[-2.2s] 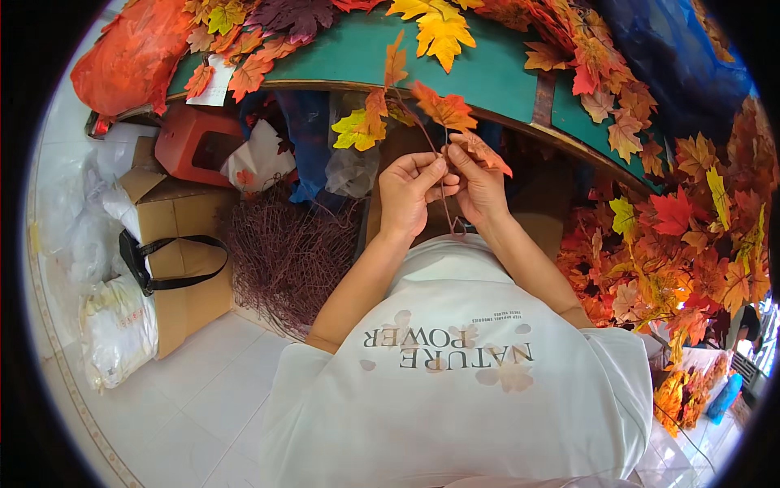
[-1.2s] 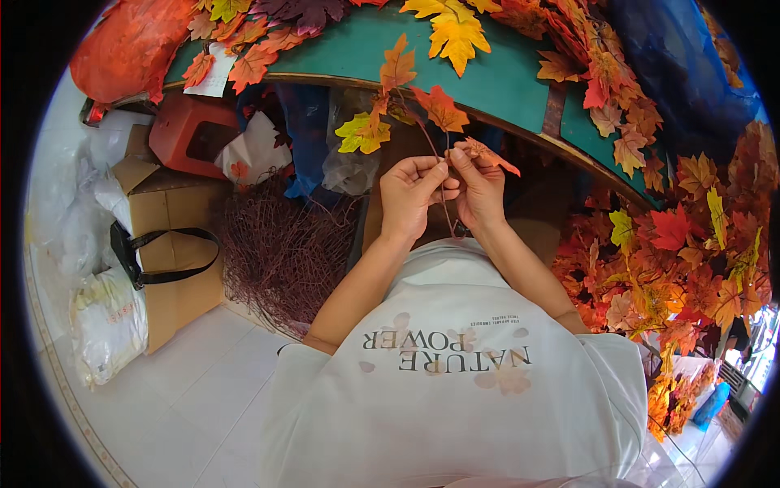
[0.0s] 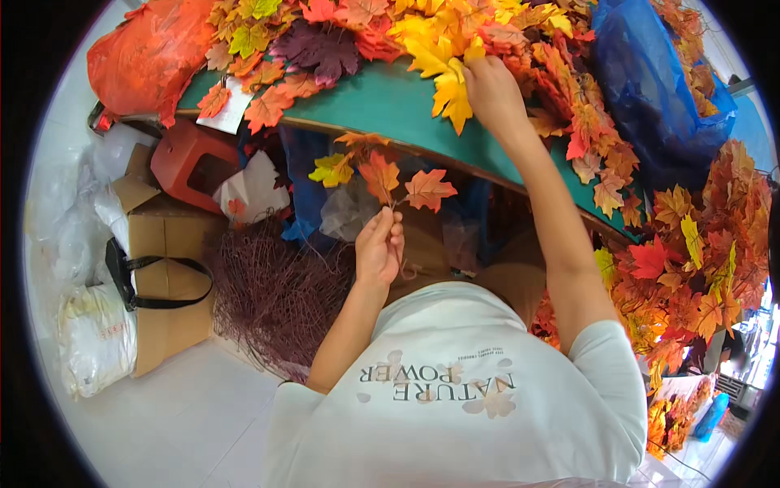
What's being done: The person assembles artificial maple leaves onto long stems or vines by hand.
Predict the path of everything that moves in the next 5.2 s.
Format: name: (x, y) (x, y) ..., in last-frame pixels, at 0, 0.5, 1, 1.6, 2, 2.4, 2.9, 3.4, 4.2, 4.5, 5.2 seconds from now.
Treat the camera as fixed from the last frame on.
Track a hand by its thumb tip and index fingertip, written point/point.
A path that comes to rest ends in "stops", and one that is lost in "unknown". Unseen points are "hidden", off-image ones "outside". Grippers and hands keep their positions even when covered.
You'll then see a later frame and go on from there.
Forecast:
brown stem with artificial maple leaves: (378, 181) (372, 197) (392, 194) (419, 180) (420, 181) (417, 181) (416, 180) (417, 184) (407, 192) (414, 188) (429, 179)
yellow two-leaf sprig: (439, 51) (452, 65) (448, 183) (475, 178) (473, 175) (469, 179) (468, 177) (460, 186) (426, 198) (434, 192) (459, 170)
tan-orange two-leaf sprig: hidden hidden hidden hidden hidden hidden hidden (627, 201) (627, 196) (624, 196) (548, 184)
left hand: (386, 214)/(389, 205) (402, 216)/(406, 205) (440, 201)/(436, 181) (456, 204)/(452, 181) (464, 205)/(459, 181) (462, 205)/(457, 182) (462, 205)/(456, 181) (449, 210)/(446, 193) (417, 215)/(419, 201) (418, 218)/(423, 205) (431, 208)/(434, 194)
right hand: (467, 68)/(475, 68) (478, 45)/(481, 42) (452, 197)/(454, 187) (464, 199)/(468, 189) (475, 194)/(473, 185) (473, 194)/(470, 184) (475, 195)/(472, 186) (456, 206)/(460, 196) (606, 180)/(611, 166) (611, 182)/(614, 167) (545, 209)/(543, 201)

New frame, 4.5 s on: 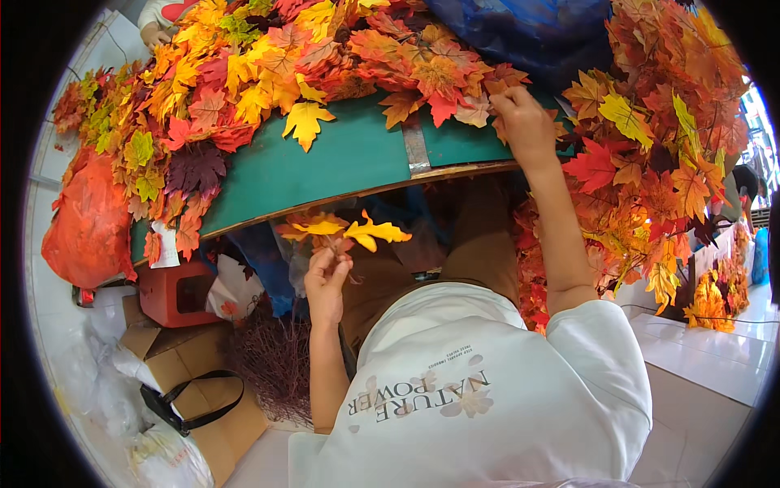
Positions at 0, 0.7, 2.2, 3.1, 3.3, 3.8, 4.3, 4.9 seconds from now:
brown stem with artificial maple leaves: (327, 237) (324, 228) (333, 225) (293, 234) (298, 238) (280, 264) (285, 265) (322, 251)
yellow two-leaf sprig: (346, 229) (344, 205) (346, 191) (262, 214) (265, 225) (246, 267) (256, 250) (296, 229)
tan-orange two-leaf sprig: (524, 122) (412, 175) (367, 212) (293, 219) (295, 217) (264, 251) (289, 241) (336, 220)
left hand: (344, 260)/(343, 246) (339, 251)/(336, 237) (358, 246)/(350, 226) (299, 244)/(297, 235) (307, 249)/(311, 237) (309, 255)/(313, 251) (329, 277)/(333, 265) (378, 263)/(376, 258)
right hand: (505, 116)/(497, 101) (428, 197)/(424, 190) (367, 231)/(363, 220) (353, 263)/(350, 271) (349, 252)/(344, 261) (325, 251)/(324, 235) (299, 137)/(289, 132) (366, 21)/(357, 14)

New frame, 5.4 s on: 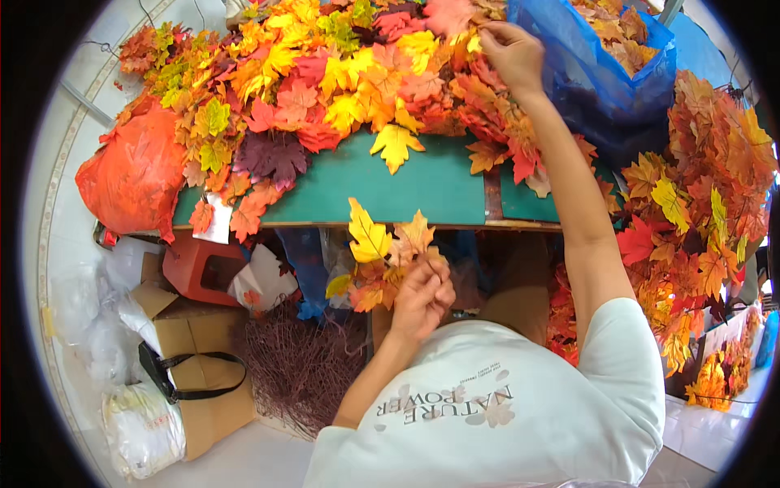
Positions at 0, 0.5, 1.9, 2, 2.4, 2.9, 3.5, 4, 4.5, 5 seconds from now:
brown stem with artificial maple leaves: (388, 266) (376, 257) (386, 252) (386, 246) (386, 250) (384, 248) (385, 251) (375, 247) (358, 267) (351, 255)
yellow two-leaf sprig: (367, 234) (358, 217) (345, 230) (348, 224) (354, 222) (352, 223) (349, 229) (347, 217) (325, 251) (306, 248)
tan-orange two-leaf sprig: (413, 237) (397, 237) (392, 239) (395, 233) (399, 233) (398, 233) (397, 237) (396, 228) (360, 230) (330, 232)
orange and salmon two-leaf sprig: (453, 17) (432, 200) (442, 225) (450, 214) (453, 220) (454, 222) (449, 231) (439, 214) (405, 245) (385, 244)
left hand: (436, 277)/(438, 265) (431, 245)/(431, 231) (436, 251)/(432, 240) (439, 247)/(436, 236) (444, 248)/(439, 237) (440, 249)/(436, 239) (435, 254)/(433, 247) (424, 243)/(423, 226) (413, 260)/(409, 249) (381, 280)/(376, 268)
right hand: (486, 32)/(487, 25) (447, 223)/(442, 221) (447, 238)/(447, 234) (450, 233)/(450, 235) (457, 237)/(454, 233) (452, 241)/(450, 235) (449, 248)/(443, 245) (440, 231)/(437, 232) (411, 252)/(415, 250) (353, 178)/(341, 172)

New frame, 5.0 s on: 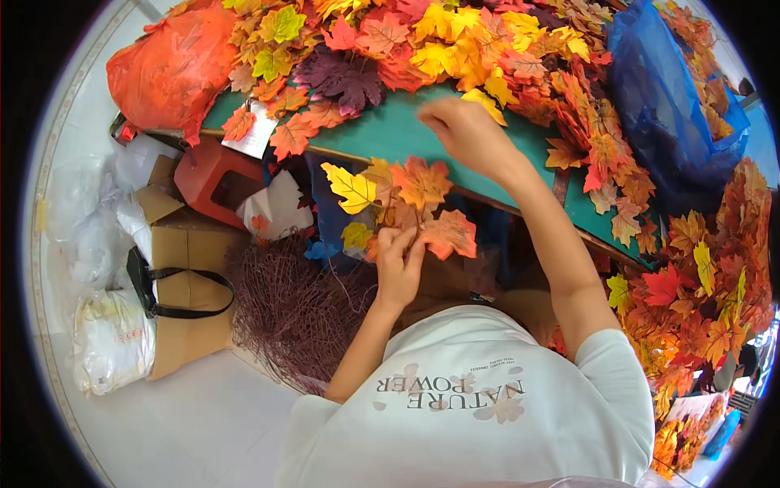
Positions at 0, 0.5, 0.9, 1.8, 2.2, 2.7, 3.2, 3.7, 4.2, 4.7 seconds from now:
brown stem with artificial maple leaves: (396, 210) (413, 213) (402, 198) (434, 191) (432, 194) (431, 192) (427, 200) (430, 199) (436, 211) (410, 211)
yellow two-leaf sprig: (350, 189) (379, 191) hidden hidden hidden hidden hidden hidden hidden hidden
tan-orange two-leaf sprig: (380, 179) (407, 182) (432, 186) (453, 179) (452, 180) (453, 177) (448, 181) hidden hidden hidden
orange and salmon two-leaf sprig: (435, 209) (427, 209) (371, 177) (416, 178) (418, 180) (417, 181) (415, 195) (406, 192) (414, 216) (377, 211)
red and purple two-leaf sprig: hidden (373, 36) (495, 82) (489, 191) (487, 195) (491, 198) (486, 206) (471, 208) (478, 215) (432, 218)
left hand: (420, 245)/(419, 231) (411, 249)/(413, 240) (438, 222)/(433, 208) (471, 220)/(464, 204) (469, 223)/(461, 205) (465, 219)/(459, 204) (462, 221)/(460, 210) (455, 224)/(453, 219) (461, 244)/(453, 229) (430, 246)/(429, 239)
right hand: (430, 130)/(419, 120) (377, 57)/(383, 55) (484, 103)/(485, 101) (485, 211)/(484, 205) (481, 212)/(479, 208) (482, 212)/(475, 213) (474, 223)/(471, 224) (464, 224)/(461, 231) (471, 230)/(463, 238) (448, 247)/(443, 233)

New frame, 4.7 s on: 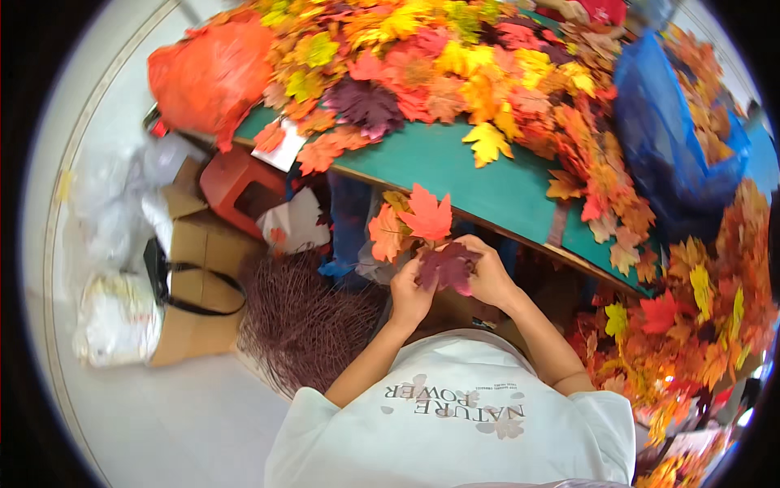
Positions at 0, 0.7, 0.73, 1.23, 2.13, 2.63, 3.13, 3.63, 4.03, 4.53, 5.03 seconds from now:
brown stem with artificial maple leaves: (417, 234) (458, 272) (456, 270) (455, 263) (439, 255) (463, 239) (458, 242) (459, 241) (461, 245) (460, 244) (454, 247)
orange and salmon two-leaf sprig: (386, 232) hidden hidden hidden (404, 252) (423, 247) (422, 250) (417, 236) (417, 246) stops
red and purple two-leaf sprig: (436, 242) (471, 294) (471, 293) (460, 285) (431, 248) (460, 235) (456, 237) (457, 234) (448, 233) (451, 235) (440, 239)
stack of yellow-green leaves: (311, 66) (303, 68) (304, 68) (388, 65) (483, 153) stops
yellow-green two-leaf sprig: hidden hidden hidden hidden (548, 120) (510, 232) (508, 236) (506, 249) (501, 251) (503, 252) (490, 259)
left hand: (433, 268)/(433, 262) (446, 303)/(452, 288) (445, 304)/(451, 289) (445, 295)/(444, 287) (449, 270)/(452, 263) (481, 260)/(481, 243) (478, 264)/(480, 247) (475, 270)/(474, 252) (482, 269)/(478, 247) (481, 270)/(477, 253) (472, 267)/(470, 258)
right hand: (449, 269)/(445, 256) (305, 77)/(294, 71) (304, 74)/(296, 69) (433, 63)/(434, 63) (559, 123)/(557, 119) (504, 251)/(498, 249) (502, 254)/(500, 247) (499, 261)/(498, 256) (494, 267)/(492, 259) (492, 269)/(492, 263) (479, 273)/(483, 267)

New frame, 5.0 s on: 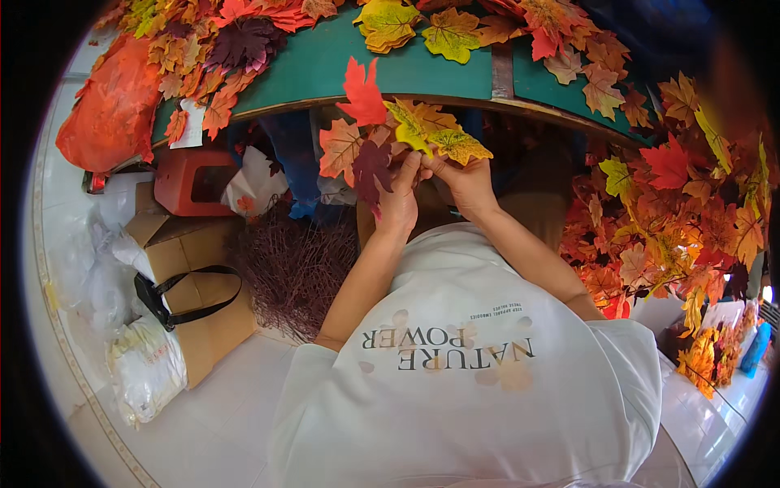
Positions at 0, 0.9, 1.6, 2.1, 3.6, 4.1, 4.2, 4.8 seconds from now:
brown stem with artificial maple leaves: (388, 134) (343, 131) (366, 139) (395, 146) (393, 135) stops
red and purple two-leaf sprig: (367, 132) (307, 151) (338, 141) hidden hidden hidden hidden hidden
yellow-green two-leaf sprig: (436, 134) (356, 105) (372, 126) (404, 137) (392, 125) (390, 122) stops
red-orange two-leaf sprig: hidden hidden hidden outside (421, 124) stops
left hand: (416, 150)/(411, 141) (374, 157)/(378, 135) (392, 179)/(394, 176) (388, 193)/(391, 182) (411, 156)/(408, 142) stops
right hand: (428, 155)/(431, 147) (407, 162)/(391, 147) (429, 56)/(422, 44) outside (430, 140)/(425, 144) stops

